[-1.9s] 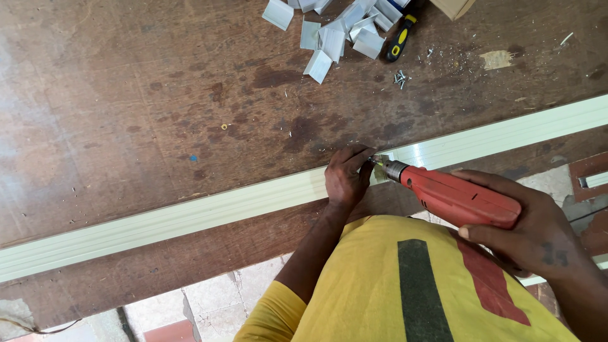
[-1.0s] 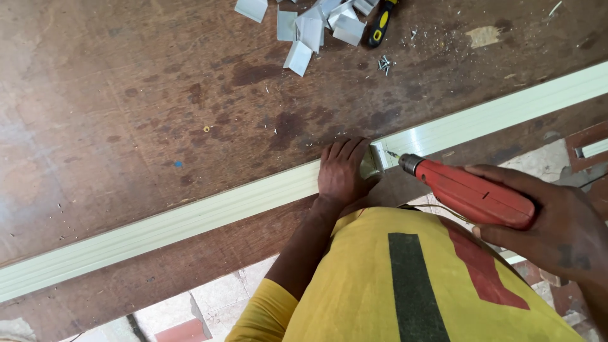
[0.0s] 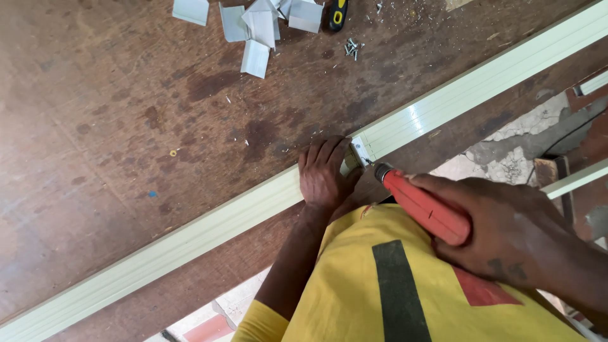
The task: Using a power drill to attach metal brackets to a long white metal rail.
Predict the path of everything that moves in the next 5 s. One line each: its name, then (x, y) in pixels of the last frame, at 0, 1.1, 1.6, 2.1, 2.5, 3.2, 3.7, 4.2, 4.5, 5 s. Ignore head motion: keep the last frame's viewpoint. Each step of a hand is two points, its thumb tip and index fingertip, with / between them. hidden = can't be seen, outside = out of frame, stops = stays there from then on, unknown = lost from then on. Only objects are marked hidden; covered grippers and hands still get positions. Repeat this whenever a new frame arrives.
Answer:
red power drill: (425, 205) (414, 194) (417, 181) (418, 181) (436, 177) (470, 177) (473, 175) (461, 169) (470, 180) (465, 120)
metal angle bracket: (359, 152) (358, 147) (361, 147) (362, 146) (364, 145) (352, 140) stops
left hand: (359, 169)/(346, 139) (360, 171)/(350, 141) (360, 166)/(347, 138) (358, 167)/(344, 137) (357, 164)/(346, 130) (323, 46)/(305, 46) (315, 53)/(317, 50) outside outside outside
right hand: (433, 246)/(419, 173) (426, 235)/(410, 171) (421, 223)/(409, 162) (414, 221)/(412, 161) (445, 222)/(433, 155) (464, 215)/(479, 164) (467, 214)/(482, 153) (458, 211)/(475, 148) (459, 212)/(477, 157) (448, 156)/(484, 108)

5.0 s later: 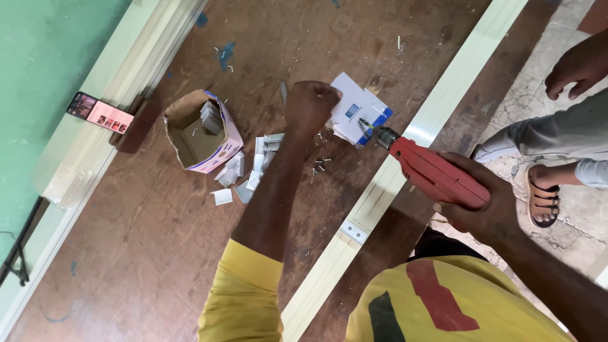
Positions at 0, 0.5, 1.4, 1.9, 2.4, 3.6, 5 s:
red power drill: (437, 174) (444, 183) (481, 198) (438, 242) (429, 261) (416, 276) hidden
white and blue screw box: (355, 112) (347, 108) (355, 92) (424, 11) stops
small silver screw: hidden hidden hidden (315, 174) (302, 185) (360, 234) hidden
left hand: (339, 92)/(335, 95) (335, 88)/(329, 89) (324, 66)/(326, 68) (304, 185)/(306, 187) (288, 202)/(295, 203) (367, 246)/(330, 227) unknown
right hand: (439, 209)/(448, 158) (448, 221)/(457, 169) (464, 232)/(477, 173) (457, 288)/(450, 222) (448, 304)/(431, 236) (433, 316)/(408, 245) unknown

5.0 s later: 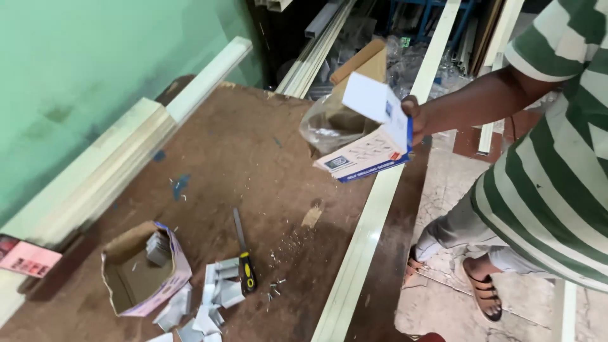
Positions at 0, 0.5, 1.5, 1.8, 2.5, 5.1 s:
red power drill: hidden outside outside outside outside (365, 312)

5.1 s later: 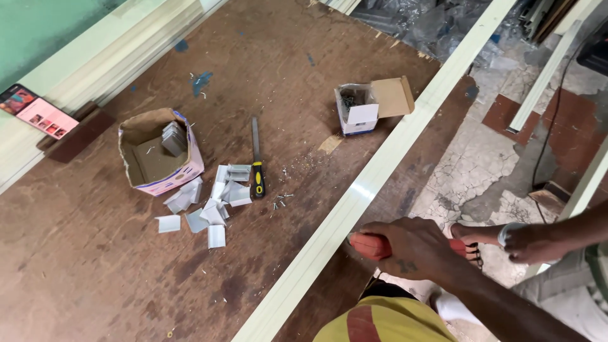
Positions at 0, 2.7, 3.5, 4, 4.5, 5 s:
red power drill: (372, 245) hidden (400, 214) (396, 217) (377, 216) (386, 261)
long white metal rail: (372, 178) (372, 178) (299, 229) (284, 287) (342, 229) (342, 229)
left hand: outside/(118, 319) outside (319, 243)/(293, 225) (343, 250)/(314, 233) (313, 247)/(291, 228) (229, 259)/(227, 239)

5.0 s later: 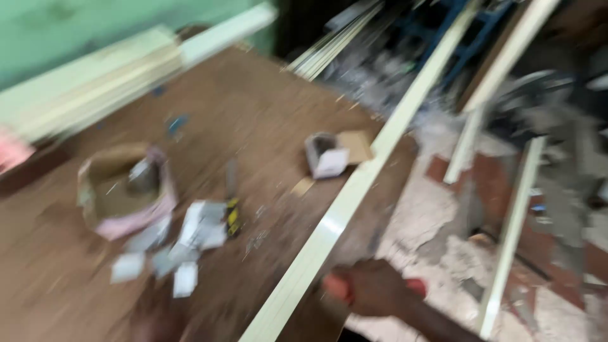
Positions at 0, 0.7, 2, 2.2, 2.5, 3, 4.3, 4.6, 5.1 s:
red power drill: (340, 286) (351, 249) (351, 249) (352, 245) (362, 262) (354, 256) (399, 299) (399, 300) (410, 291)
metal angle bracket: (185, 279) (274, 257) (289, 268) (289, 268) (289, 268) (289, 268) (289, 268) (289, 268) (295, 262)
small silver screw: hidden hidden hidden hidden hidden hidden (274, 296) (278, 284) (295, 258)
left hand: (182, 292)/(179, 271) (295, 257)/(270, 244) (257, 221)/(255, 217) (253, 222)/(251, 215) (262, 230)/(258, 220) (261, 230)/(258, 226) (273, 297)/(276, 294) (283, 291)/(283, 287) (304, 275)/(280, 257)
right hand: (351, 290)/(346, 271) (367, 268)/(348, 233) (371, 269)/(347, 235) (369, 265)/(346, 228) (335, 278)/(313, 243) (372, 281)/(358, 241) (415, 330)/(393, 277) (411, 333)/(396, 278) (416, 331)/(412, 272)

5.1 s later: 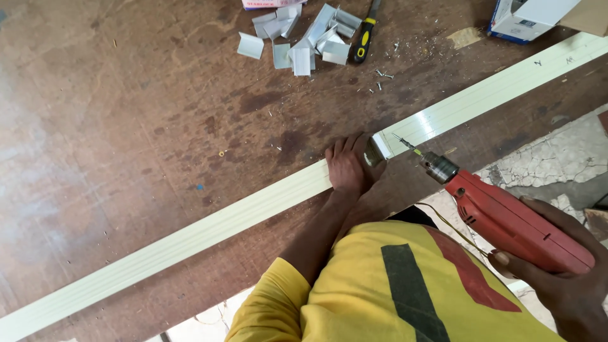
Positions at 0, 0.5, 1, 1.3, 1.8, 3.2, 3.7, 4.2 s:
red power drill: (513, 221) (512, 219) (507, 217) (506, 214) (475, 196) (431, 172) (433, 182) (421, 174)
small silver screw: (396, 136) (395, 133) (392, 136) (391, 134) (389, 140) (380, 139) stops
right hand: (496, 256)/(527, 206) (499, 251)/(529, 202) (496, 251)/(527, 201) (495, 247)/(522, 196) (471, 227)/(488, 175) (438, 198)/(429, 147) (429, 203)/(426, 150) (419, 197)/(414, 143)

